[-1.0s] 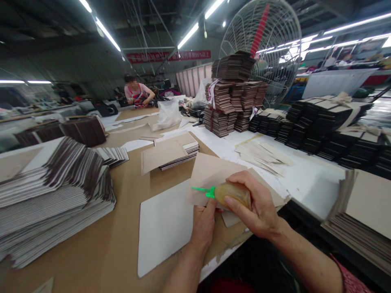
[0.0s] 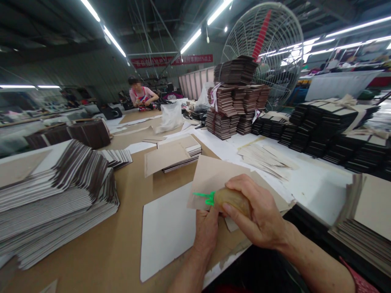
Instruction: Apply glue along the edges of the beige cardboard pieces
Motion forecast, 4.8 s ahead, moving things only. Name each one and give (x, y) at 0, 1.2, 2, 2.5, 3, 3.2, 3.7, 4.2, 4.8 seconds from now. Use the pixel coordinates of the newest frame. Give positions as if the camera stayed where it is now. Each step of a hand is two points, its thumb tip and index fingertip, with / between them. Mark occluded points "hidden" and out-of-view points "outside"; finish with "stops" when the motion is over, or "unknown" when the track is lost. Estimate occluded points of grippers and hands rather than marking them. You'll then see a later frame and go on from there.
glue bottle with green nozzle: (230, 202) (246, 164) (247, 170) (253, 161) (263, 162) (272, 164) (278, 164) (291, 167) (301, 175)
beige cardboard piece: (219, 181) (224, 190) (221, 192) (223, 192) (221, 192) (222, 192) (220, 193) (215, 190) (216, 189)
left hand: (219, 199)/(221, 199) (220, 201)/(220, 199) (221, 201)/(222, 205) (221, 200)/(218, 199) (220, 201)/(212, 194) (221, 200)/(215, 196) (222, 202)/(211, 195) (222, 201)/(205, 190) (220, 201)/(200, 184)
right hand: (229, 207)/(227, 190) (241, 168)/(244, 153) (244, 173)/(242, 162) (249, 163)/(248, 151) (259, 164)/(256, 153) (266, 165)/(264, 153) (275, 167)/(274, 154) (285, 170)/(287, 161) (294, 176)/(297, 167)

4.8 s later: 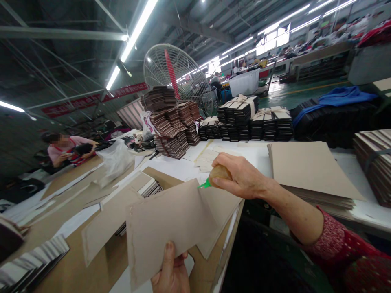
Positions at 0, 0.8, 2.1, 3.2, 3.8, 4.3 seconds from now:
glue bottle with green nozzle: (220, 176) (219, 175) (225, 186) (229, 203) (225, 200) (231, 213)
left hand: (173, 240)/(151, 233) (170, 242)/(154, 233) (169, 241)/(149, 235) (166, 241)/(150, 235) stops
right hand: (216, 180)/(215, 171) (214, 179)/(213, 168) (220, 192)/(217, 180) (225, 215)/(219, 199) (222, 211)/(218, 195) (227, 223)/(220, 207)

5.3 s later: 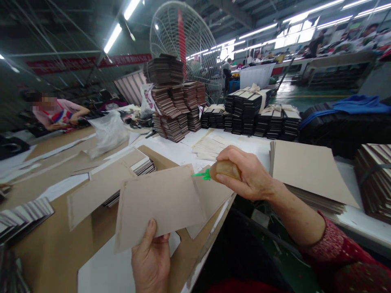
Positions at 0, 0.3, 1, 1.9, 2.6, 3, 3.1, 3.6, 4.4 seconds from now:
glue bottle with green nozzle: (224, 172) (226, 173) (212, 164) (210, 164) (176, 166) (240, 178) (240, 186) (247, 182) (252, 172)
beige cardboard piece: (159, 205) (161, 205) (164, 205) (167, 205) (170, 207) (139, 207) (136, 209) (155, 181) (179, 151)
left hand: (157, 218)/(138, 211) (156, 219)/(140, 211) (158, 219)/(147, 211) (161, 218)/(146, 210) (162, 217)/(148, 211) (139, 223)/(128, 219) (139, 224)/(132, 219) (163, 189)/(156, 185) (189, 155)/(193, 162)
right hand: (220, 178)/(218, 163) (219, 177)/(218, 164) (207, 168)/(207, 156) (204, 168)/(203, 156) (173, 167)/(172, 156) (242, 169)/(238, 167) (244, 176)/(239, 174) (253, 176)/(246, 172) (258, 168)/(253, 163)

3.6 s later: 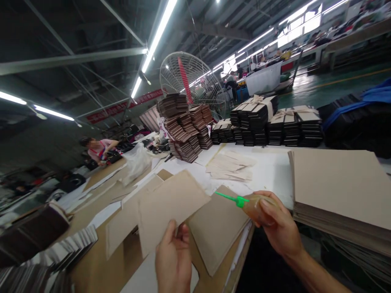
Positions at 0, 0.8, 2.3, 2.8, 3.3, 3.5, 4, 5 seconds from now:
glue bottle with green nozzle: (259, 208) (264, 195) hidden (231, 234) (224, 241) (222, 242) (211, 233) (199, 212)
beige cardboard piece: (171, 208) (192, 173) (190, 178) stops
left hand: (176, 220)/(169, 215) (201, 178)/(205, 185) unknown
right hand: (264, 201)/(257, 195) (269, 191)/(264, 184) unknown

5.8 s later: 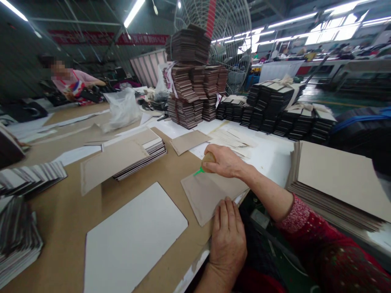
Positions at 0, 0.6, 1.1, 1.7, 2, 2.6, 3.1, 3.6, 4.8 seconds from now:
glue bottle with green nozzle: (208, 162) (231, 153) (239, 150) (244, 152) (251, 157) (238, 149) (256, 160) (271, 169) (253, 157)
right hand: (206, 163)/(206, 156) (228, 153)/(229, 148) (237, 149)/(238, 144) (244, 153)/(244, 149) (250, 157)/(249, 152) (238, 150)/(238, 145) (257, 162)/(256, 157) (272, 170)/(272, 166) (254, 159)/(254, 154)

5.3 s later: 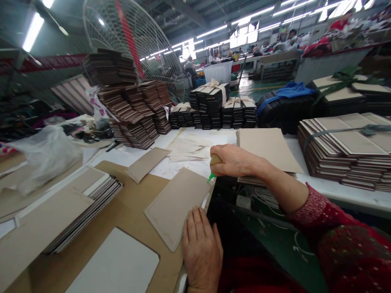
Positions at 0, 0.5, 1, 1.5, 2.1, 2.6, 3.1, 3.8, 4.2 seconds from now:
glue bottle with green nozzle: (216, 164) (223, 167) (200, 167) (212, 169) (222, 176) (223, 177) (223, 176) (218, 174) (216, 173)
left hand: (212, 224)/(202, 209) (212, 224)/(202, 209) (212, 224)/(201, 208) (206, 225)/(199, 209) (194, 228)/(189, 215) stops
right hand: (217, 167)/(217, 162) (220, 169)/(221, 164) (197, 168)/(198, 161) (212, 163)/(213, 162) (227, 167)/(225, 169) (227, 169)/(226, 171) (227, 169)/(226, 170) (222, 166)/(222, 169) (220, 165)/(220, 167)

